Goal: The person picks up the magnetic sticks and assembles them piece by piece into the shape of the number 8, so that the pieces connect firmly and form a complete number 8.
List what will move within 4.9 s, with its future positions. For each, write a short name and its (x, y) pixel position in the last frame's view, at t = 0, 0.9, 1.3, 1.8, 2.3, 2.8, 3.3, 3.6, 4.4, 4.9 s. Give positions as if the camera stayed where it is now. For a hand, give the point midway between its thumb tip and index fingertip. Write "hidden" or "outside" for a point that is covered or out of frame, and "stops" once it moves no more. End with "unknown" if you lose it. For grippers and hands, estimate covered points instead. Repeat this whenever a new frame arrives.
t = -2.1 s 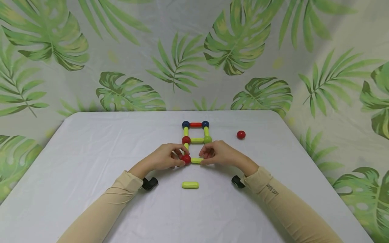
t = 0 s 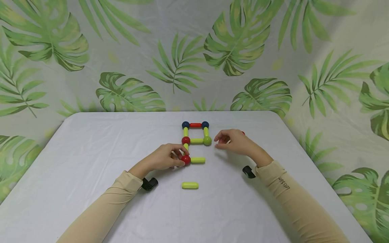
red magnetic ball: (242, 133) (242, 133) (240, 136) (240, 136) (237, 139) (230, 143) (223, 148) (219, 153) (212, 159) (210, 160)
right hand: (218, 144) (241, 130) (241, 132) (240, 134) (238, 137) (231, 142) (224, 148) (220, 153) (212, 158) (211, 158)

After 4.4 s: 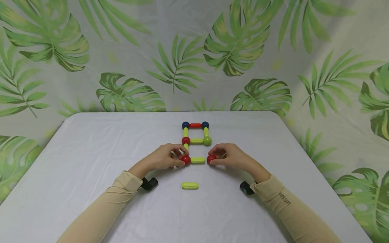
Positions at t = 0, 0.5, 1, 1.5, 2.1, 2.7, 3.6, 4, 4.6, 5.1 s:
yellow-green magnetic stick: (190, 186) (190, 186) (190, 186) (190, 186) (190, 186) (190, 185) (190, 178) (195, 157) (207, 145) (208, 149)
left hand: (189, 160) (189, 160) (189, 158) (190, 149) stops
right hand: (212, 158) (211, 158) (211, 156) (197, 172) (192, 183) (191, 186) (191, 179) (198, 158) (210, 142) (211, 146)

